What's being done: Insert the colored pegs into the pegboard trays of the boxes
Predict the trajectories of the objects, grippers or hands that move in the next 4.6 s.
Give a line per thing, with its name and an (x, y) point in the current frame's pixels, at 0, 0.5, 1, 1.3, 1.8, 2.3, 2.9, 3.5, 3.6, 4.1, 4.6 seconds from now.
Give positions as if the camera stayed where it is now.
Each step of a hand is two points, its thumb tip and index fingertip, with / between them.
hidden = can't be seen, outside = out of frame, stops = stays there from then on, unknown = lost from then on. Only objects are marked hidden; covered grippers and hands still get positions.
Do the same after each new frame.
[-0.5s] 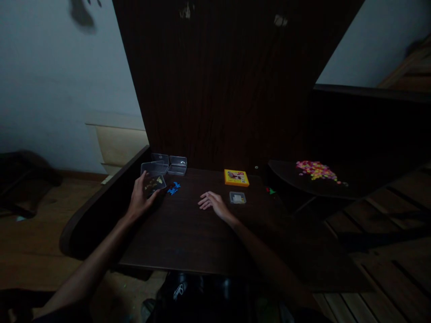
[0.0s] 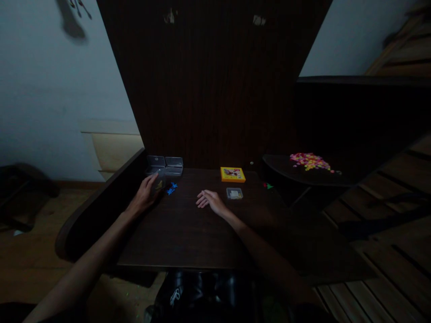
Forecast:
clear hinged plastic box: (156, 181) (159, 185) (158, 185) (146, 175) (142, 181) stops
small clear plastic box: (234, 193) (234, 193) (234, 193) (234, 193) (234, 193) (234, 194) (233, 194) (207, 212) (203, 214) (198, 211) (203, 203)
left hand: (160, 190)/(158, 174) (162, 191)/(167, 181) (160, 192)/(166, 184) (153, 185)/(143, 173) (150, 189)/(140, 185) (154, 188)/(143, 193) (157, 185)/(149, 188) (207, 222)/(208, 205) (206, 222)/(208, 206) (202, 219)/(203, 201) (198, 219)/(199, 198)
right hand: (201, 190)/(199, 197) (200, 189)/(198, 197) (200, 189)/(198, 198) (200, 189)/(198, 198) (199, 190)/(198, 199) (225, 186)/(223, 188) (232, 200)/(230, 190) (210, 222)/(203, 209) (209, 221)/(203, 210) (206, 215)/(202, 209) (210, 189)/(209, 192)

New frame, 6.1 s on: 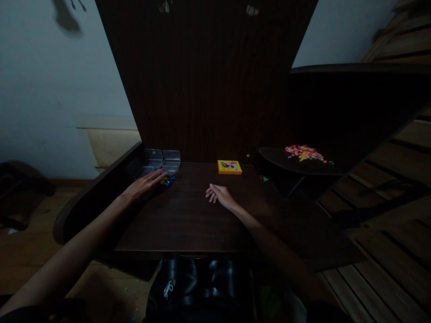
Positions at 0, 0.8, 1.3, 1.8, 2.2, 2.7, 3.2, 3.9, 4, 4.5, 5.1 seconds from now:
small clear plastic box: (166, 175) (137, 188) (171, 173) (189, 168) (189, 163) stops
yellow hinged box: (230, 167) (230, 167) (228, 167) (227, 168) (214, 169) (207, 168) (207, 170) (210, 179) (210, 179) (210, 180) (159, 164)
left hand: (156, 185)/(166, 175) (143, 194)/(136, 192) (174, 179)/(172, 172) (189, 174)/(189, 167) (187, 171)/(189, 171) (189, 171)/(190, 170) (198, 180)/(199, 163) (206, 190)/(194, 163) (205, 192)/(194, 164) (199, 202)/(200, 173) (164, 182)/(151, 162)
right hand: (209, 184)/(207, 193) (209, 185)/(208, 191) (222, 175)/(220, 171) (228, 178)/(227, 170) (215, 180)/(212, 172) (208, 177)/(205, 169) (210, 179)/(205, 173) (214, 167)/(209, 166) (216, 163)/(211, 163) (211, 155)/(208, 157) (199, 158)/(194, 162)

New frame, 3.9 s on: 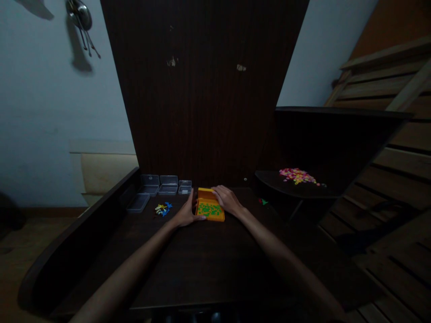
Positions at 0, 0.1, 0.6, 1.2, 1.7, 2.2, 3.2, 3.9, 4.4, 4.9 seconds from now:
yellow hinged box: (210, 206) (211, 207) (211, 208) (158, 193) (143, 190) (153, 190) (161, 189) (186, 193) (208, 202) (206, 191)
left hand: (206, 219)/(193, 188) (205, 221)/(193, 189) (200, 234)/(199, 199) (162, 212)/(149, 189) (153, 211)/(137, 187) (148, 213)/(149, 192) (146, 217)/(154, 203) (187, 224)/(172, 189) (204, 227)/(200, 207) (199, 208)/(197, 210)
right hand: (214, 193)/(208, 191) (215, 189)/(210, 189) (210, 181)/(207, 182) (199, 184)/(193, 188) (176, 193)/(170, 193) (169, 191)/(162, 193) (170, 189)/(163, 192) (200, 187)/(197, 184) (217, 197)/(218, 200) (215, 191)/(215, 192)

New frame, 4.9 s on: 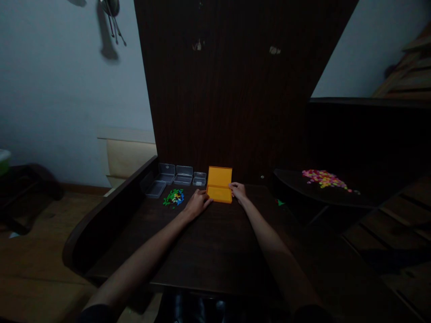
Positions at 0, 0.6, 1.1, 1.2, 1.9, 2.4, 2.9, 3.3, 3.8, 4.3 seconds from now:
left hand: (212, 200)/(210, 202) (213, 195)/(210, 195) (184, 203)/(179, 192) (183, 202)/(178, 191) (186, 193)/(185, 193) (190, 199)/(187, 188) (188, 195)/(187, 192) (190, 197)/(189, 188) (204, 217)/(207, 207) (211, 230)/(214, 214)
right hand: (228, 185)/(228, 186) (229, 183)/(227, 182) (232, 187)/(228, 186) (228, 188)/(224, 188) (219, 204)/(214, 202) (218, 205)/(213, 204) (217, 207)/(213, 206) (222, 207)/(217, 206) (234, 222)/(229, 217) (227, 233)/(222, 216)

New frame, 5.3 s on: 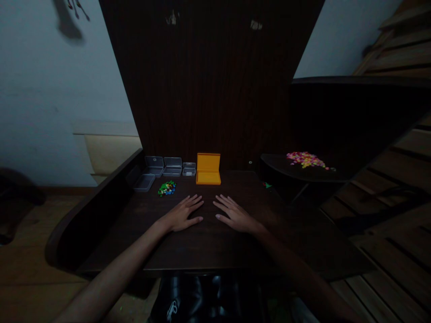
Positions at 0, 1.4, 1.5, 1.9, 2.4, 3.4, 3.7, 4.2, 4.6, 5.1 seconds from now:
left hand: (202, 220)/(206, 203) (208, 188)/(206, 203) (207, 206)/(204, 214) (200, 208)/(200, 215) (201, 218)/(206, 205) unknown
right hand: (217, 217)/(213, 203) (216, 218)/(217, 215) (220, 216)/(221, 214) (221, 215)/(219, 208) (217, 222)/(211, 207) unknown

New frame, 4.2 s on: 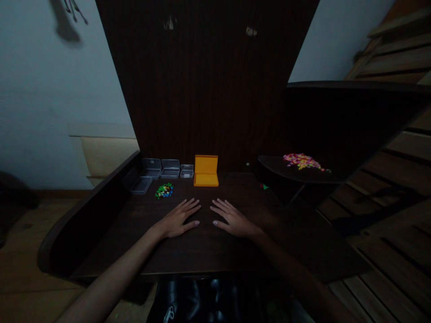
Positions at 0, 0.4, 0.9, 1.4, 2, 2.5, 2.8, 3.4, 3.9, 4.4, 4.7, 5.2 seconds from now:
pile of colored pegs: (164, 190) (164, 190) (164, 190) (164, 190) (164, 190) (164, 190) (164, 190) (167, 189) (169, 187) (176, 190) (183, 196) (200, 212)

